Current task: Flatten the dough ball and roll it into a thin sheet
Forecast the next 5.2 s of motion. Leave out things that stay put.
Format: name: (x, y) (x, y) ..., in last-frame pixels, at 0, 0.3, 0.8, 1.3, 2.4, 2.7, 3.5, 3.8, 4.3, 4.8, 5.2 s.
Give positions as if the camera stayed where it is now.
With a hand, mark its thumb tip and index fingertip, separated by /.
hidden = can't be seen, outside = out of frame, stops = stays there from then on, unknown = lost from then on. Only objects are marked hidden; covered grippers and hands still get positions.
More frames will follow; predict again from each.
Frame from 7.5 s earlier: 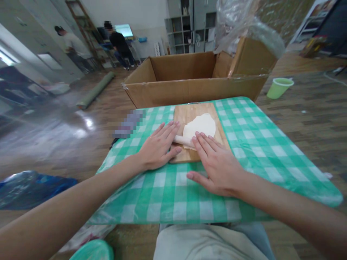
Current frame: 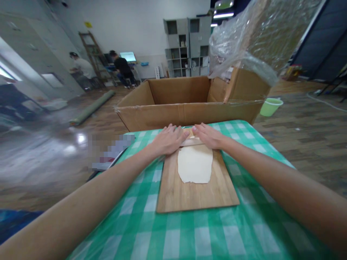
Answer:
pale wooden rolling pin: (190, 142) (190, 146) (186, 161) (202, 154) (202, 134) (204, 137) (210, 161) (209, 169) (210, 177) (206, 191) (199, 178)
left hand: (186, 137)/(185, 132) (185, 140)/(183, 134) (176, 164)/(175, 158) (202, 159)/(199, 151) (199, 124)/(201, 121) (202, 131)/(203, 127) (206, 174)/(204, 154) (202, 188)/(203, 162) (197, 215)/(203, 175) (191, 212)/(198, 183) (194, 199)/(189, 167)
right hand: (192, 131)/(191, 129) (191, 147)/(200, 132) (188, 190)/(191, 159) (209, 156)/(207, 151) (210, 123)/(206, 120) (209, 132)/(207, 128) (221, 195)/(225, 159) (224, 214)/(226, 170) (233, 200)/(223, 181) (232, 210)/(220, 193) (225, 180)/(215, 164)

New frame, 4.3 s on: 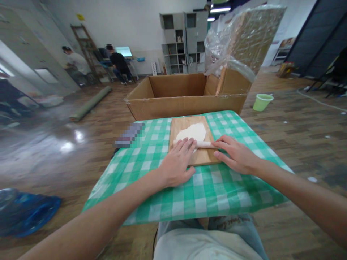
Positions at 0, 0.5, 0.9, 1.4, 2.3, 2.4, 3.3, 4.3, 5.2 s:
pale wooden rolling pin: (201, 144) (199, 152) (194, 147) (191, 133) (202, 142) (199, 143) (191, 111) (190, 111) (192, 138)
left hand: (193, 168)/(197, 144) (189, 163)/(193, 148) (191, 158)/(187, 141) (184, 133)/(186, 132) (210, 157)/(201, 140) (203, 153)/(196, 139) (189, 144)/(180, 145) (185, 125)/(183, 121) (186, 135)/(183, 128)
right hand: (215, 154)/(211, 148) (215, 162)/(208, 154) (212, 148)/(206, 139) (195, 119)/(194, 116) (208, 134)/(209, 134) (208, 129)/(210, 133) (198, 122)/(202, 126) (197, 123)/(204, 127) (196, 129)/(197, 124)

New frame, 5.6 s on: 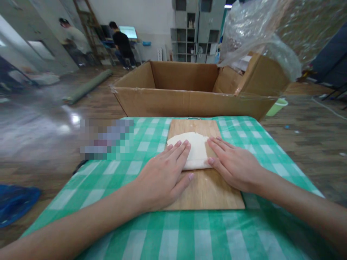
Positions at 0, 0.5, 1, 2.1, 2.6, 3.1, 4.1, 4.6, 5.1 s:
pale wooden rolling pin: (196, 165) (200, 167) (200, 163) (195, 161) (192, 164) (193, 155) (195, 163) (194, 164) (199, 154)
left hand: (193, 176)/(192, 148) (194, 181)/(191, 153) (185, 170)/(180, 163) (169, 146)/(169, 153) (165, 154)/(166, 161) (164, 139)/(163, 148) (162, 153)/(162, 158) (161, 157)/(163, 163) (174, 151)/(176, 150)
right hand: (209, 160)/(208, 143) (208, 176)/(208, 151) (221, 153)/(224, 160) (206, 177)/(201, 149) (204, 179)/(201, 151) (216, 155)/(208, 146) (222, 155)/(220, 159) (222, 150)/(220, 156) (222, 140)/(213, 137)

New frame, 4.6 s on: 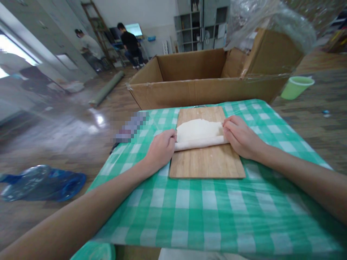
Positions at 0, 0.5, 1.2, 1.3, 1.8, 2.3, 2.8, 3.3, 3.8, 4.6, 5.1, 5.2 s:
pale wooden rolling pin: (200, 143) (204, 135) (209, 143) (208, 142) (208, 132) (212, 135) (209, 134) (204, 130) (204, 144) (204, 138) (199, 125) (199, 124)
left hand: (172, 138)/(174, 143) (182, 133)/(184, 133) (193, 146)/(190, 132) (193, 144)/(189, 131) (197, 128)/(193, 122) (199, 134)/(194, 121) (197, 130)/(193, 120) (192, 120)/(195, 113) (194, 150)/(192, 132) (195, 137)/(189, 123) (191, 113)/(192, 107) (191, 111)/(192, 106)
right hand: (225, 130)/(224, 136) (225, 122)/(218, 120) (232, 140)/(222, 127) (232, 139)/(222, 128) (220, 115)/(213, 115) (231, 125)/(220, 120) (233, 131)/(226, 123) (219, 127)/(216, 119) (221, 164)/(216, 138) (214, 144)/(213, 124) (206, 116)/(207, 110) (206, 114)/(207, 110)

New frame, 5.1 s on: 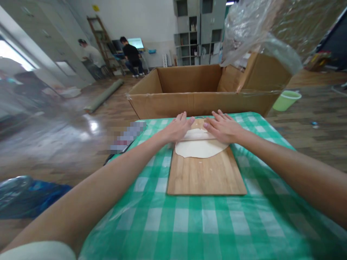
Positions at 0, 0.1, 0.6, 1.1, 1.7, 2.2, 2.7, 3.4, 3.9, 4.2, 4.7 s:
pale wooden rolling pin: (198, 136) (198, 135) (199, 145) (202, 158) (204, 145) (200, 139) (198, 136) (198, 141) (200, 147) (201, 154) (200, 154)
left hand: (190, 124)/(191, 118) (190, 123)/(191, 117) (192, 137)/(193, 128) (199, 175)/(194, 147) (196, 144)/(190, 129) (190, 127)/(191, 123) unknown
right hand: (205, 128)/(205, 122) (205, 126)/(205, 121) (208, 144)/(210, 131) (214, 194)/(214, 149) (211, 141)/(205, 130) (207, 124)/(199, 118) (204, 118)/(204, 114) unknown

